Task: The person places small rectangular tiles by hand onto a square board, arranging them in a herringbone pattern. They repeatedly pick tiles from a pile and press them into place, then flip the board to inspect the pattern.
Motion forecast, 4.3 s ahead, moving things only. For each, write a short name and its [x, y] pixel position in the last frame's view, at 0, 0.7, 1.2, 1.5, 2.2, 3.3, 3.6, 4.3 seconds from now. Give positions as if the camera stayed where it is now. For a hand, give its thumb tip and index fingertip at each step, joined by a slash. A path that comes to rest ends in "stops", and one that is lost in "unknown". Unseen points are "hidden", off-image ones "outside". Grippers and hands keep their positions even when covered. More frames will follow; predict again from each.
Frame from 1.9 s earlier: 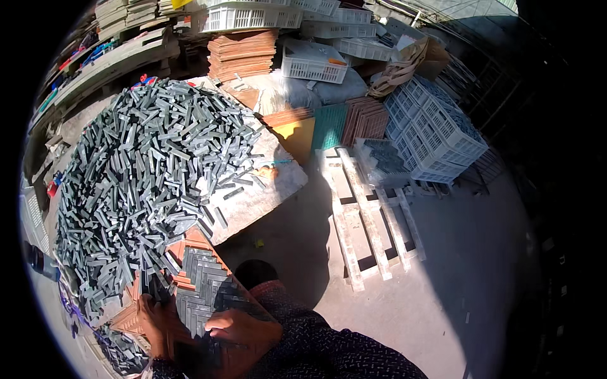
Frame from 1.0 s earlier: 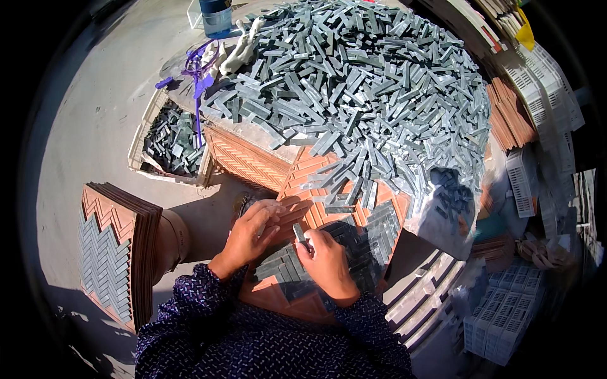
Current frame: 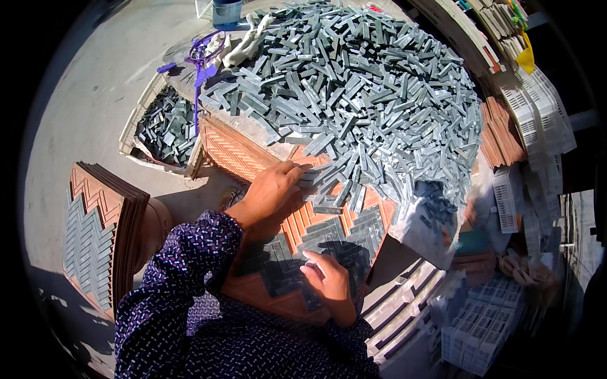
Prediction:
gray rectangular tile: [306, 177] [276, 221] hidden hidden hidden hidden hidden hidden
gray rectangular tile: hidden hidden hidden [321, 212] [294, 228] hidden hidden hidden
left hand: [294, 188]/[297, 175] [268, 232]/[270, 219] [257, 237]/[264, 228] [260, 230]/[268, 225] [262, 232]/[268, 227] [284, 228]/[288, 221] [302, 203]/[306, 191] [255, 222]/[257, 216]
right hand: [304, 267]/[307, 252] [303, 273]/[306, 260] [304, 274]/[306, 261] [312, 219]/[318, 208] [297, 245]/[301, 241] [316, 257]/[320, 250] [326, 278]/[330, 272] [325, 279]/[328, 273]

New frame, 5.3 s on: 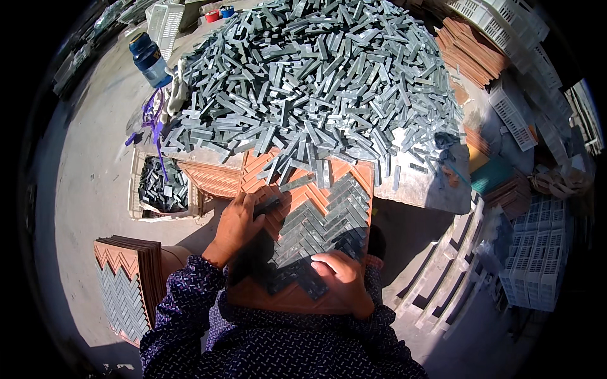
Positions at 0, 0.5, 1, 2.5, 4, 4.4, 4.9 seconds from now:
gray rectangular tile: [268, 205] [261, 205] [252, 210] hidden hidden hidden hidden
left hand: [261, 218]/[255, 199] [255, 219]/[252, 206] [245, 221]/[244, 214] [255, 222]/[250, 210] [236, 245]/[234, 237] [244, 240]/[234, 230] [251, 231]/[244, 223]
right hand: [316, 264]/[317, 257] [267, 211]/[276, 200] [274, 205]/[272, 198] [299, 252]/[298, 242] [304, 259]/[302, 249] [304, 256]/[303, 247] [290, 198]/[287, 183]

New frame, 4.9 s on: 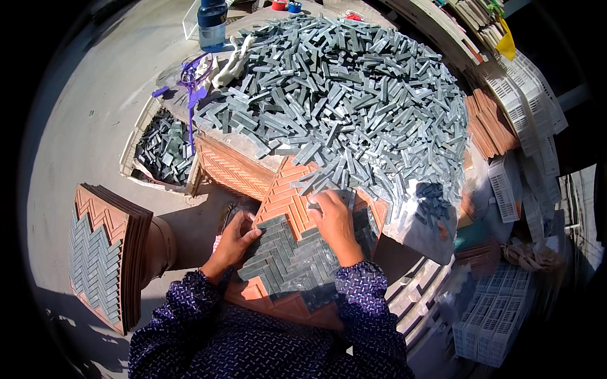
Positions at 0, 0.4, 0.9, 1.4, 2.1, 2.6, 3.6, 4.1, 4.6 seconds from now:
gray rectangular tile: [315, 206] [299, 224] [295, 227] hidden hidden hidden hidden hidden hidden
gray rectangular tile: hidden hidden hidden [324, 198] [311, 208] [299, 210] [295, 214] hidden hidden
gray rectangular tile: hidden hidden hidden hidden [289, 186] [275, 214] [279, 212] [280, 210] hidden
left hand: [261, 232]/[255, 222] [264, 232]/[259, 223] [263, 233]/[259, 223] [261, 212]/[255, 205] [282, 201]/[276, 192] [266, 223]/[264, 215] [269, 221]/[269, 211] [269, 215]/[270, 211] [285, 254]/[295, 220]
right hand: [310, 213]/[313, 198] [292, 214]/[298, 205] [291, 215]/[293, 210] [318, 198]/[328, 194] [313, 219]/[317, 208] [301, 223]/[302, 208] [297, 222]/[297, 202] [323, 250]/[325, 237] [337, 278]/[338, 269]

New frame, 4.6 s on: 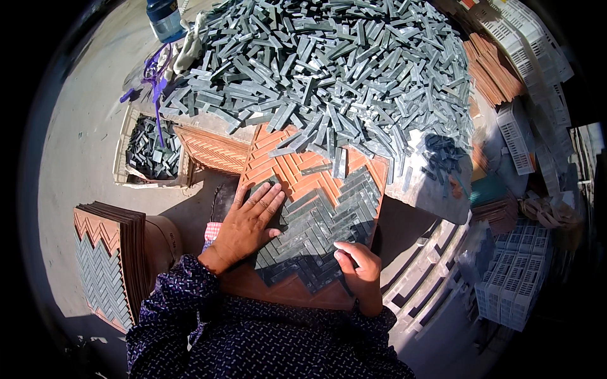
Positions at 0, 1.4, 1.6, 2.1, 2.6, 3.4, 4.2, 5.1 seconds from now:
gray rectangular tile: hidden hidden hidden [293, 203] [293, 227] hidden hidden hidden
gray rectangular tile: hidden hidden hidden hidden hidden [288, 141] [279, 193] hidden
left hand: [278, 233]/[283, 194] [263, 225]/[280, 209] [269, 223]/[282, 211] [273, 212]/[284, 205] [295, 219]/[297, 212] [279, 163]/[276, 143] [266, 195]/[269, 190] [313, 179]/[314, 169]

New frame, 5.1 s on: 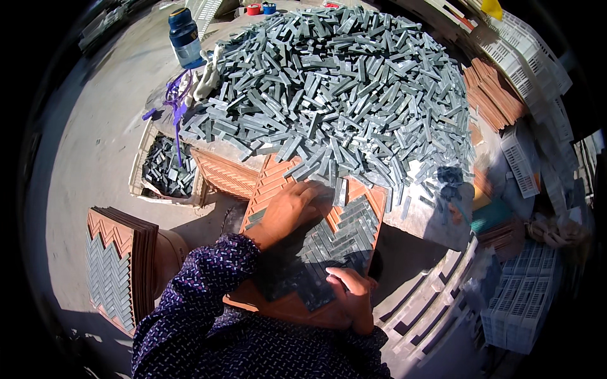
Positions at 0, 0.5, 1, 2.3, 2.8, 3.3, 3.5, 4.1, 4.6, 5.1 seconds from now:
gray rectangular tile: [321, 197] [299, 220] hidden hidden hidden hidden hidden hidden hidden hidden
left hand: [315, 206]/[315, 196] [296, 224]/[296, 215] [306, 214]/[307, 205] [325, 184]/[315, 172] [309, 187]/[317, 171] [311, 185]/[312, 172] [299, 179]/[302, 169] [277, 199]/[284, 195] [287, 192]/[290, 184] [290, 179]/[291, 165]
right hand: [330, 278]/[330, 270] [332, 278]/[333, 269] [333, 279]/[335, 269] [346, 281]/[347, 273] stops

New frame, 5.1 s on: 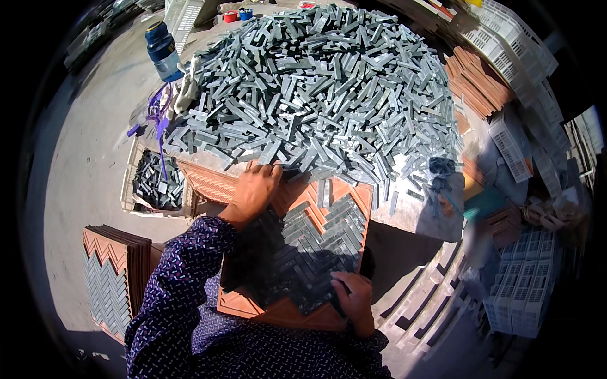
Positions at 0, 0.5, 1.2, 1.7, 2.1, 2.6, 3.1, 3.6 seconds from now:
gray rectangular tile: [289, 174] [252, 202] [255, 206] hidden hidden hidden hidden hidden
gray rectangular tile: hidden hidden hidden [271, 174] [253, 198] [253, 204] [256, 200] hidden
left hand: [275, 184]/[275, 169] [240, 210]/[240, 199] [244, 216]/[246, 209] [266, 184]/[263, 173] [241, 206]/[242, 199] [242, 217]/[243, 210] [245, 210]/[246, 202] [274, 189]/[269, 180]

